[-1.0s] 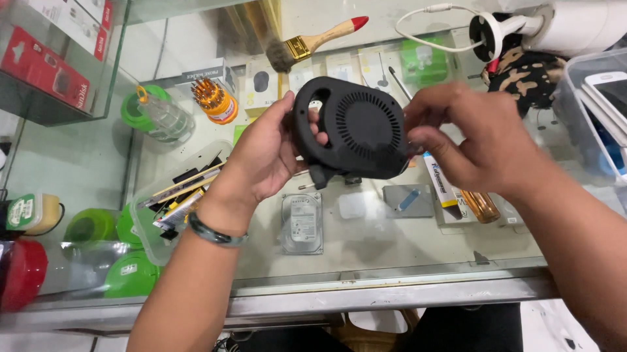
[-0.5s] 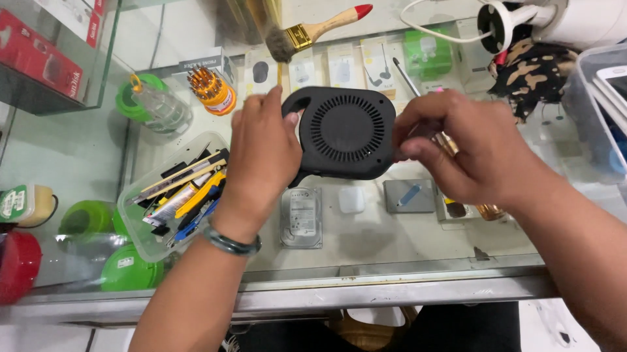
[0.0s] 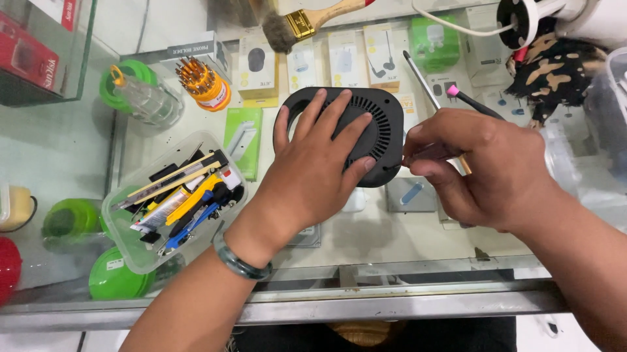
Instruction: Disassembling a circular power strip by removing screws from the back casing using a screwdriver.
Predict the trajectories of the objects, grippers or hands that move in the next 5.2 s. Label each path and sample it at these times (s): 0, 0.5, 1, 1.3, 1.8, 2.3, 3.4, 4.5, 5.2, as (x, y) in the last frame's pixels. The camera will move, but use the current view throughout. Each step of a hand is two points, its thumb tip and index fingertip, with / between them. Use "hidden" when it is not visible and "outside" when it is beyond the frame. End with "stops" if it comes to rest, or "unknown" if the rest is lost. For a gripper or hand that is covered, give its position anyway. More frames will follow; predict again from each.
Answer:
black circular power strip: (342, 137) (352, 145) (354, 146) (364, 146) (365, 147) (363, 147) (362, 147) (364, 156) (367, 156)
left hand: (368, 161)/(368, 118) (380, 175)/(382, 130) (374, 173)/(402, 141) (402, 193)/(422, 183) (398, 184)/(409, 186) (398, 187)/(405, 177) (407, 184)/(410, 172) (414, 192)/(422, 193) (408, 190)/(417, 199)
right hand: (416, 157)/(415, 140) (390, 182)/(398, 142) (404, 191)/(405, 139) (400, 189)/(392, 150) (398, 190)/(385, 151) (381, 199)/(383, 142) (387, 175)/(419, 144) (415, 184)/(420, 142) (418, 191)/(414, 146)

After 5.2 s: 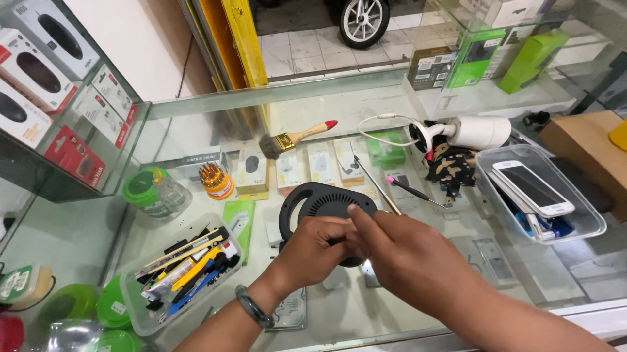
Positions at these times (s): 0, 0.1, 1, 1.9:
right hand: (366, 244)/(353, 211) (377, 240)/(354, 210) (381, 238)/(343, 225) (374, 224)/(352, 222)

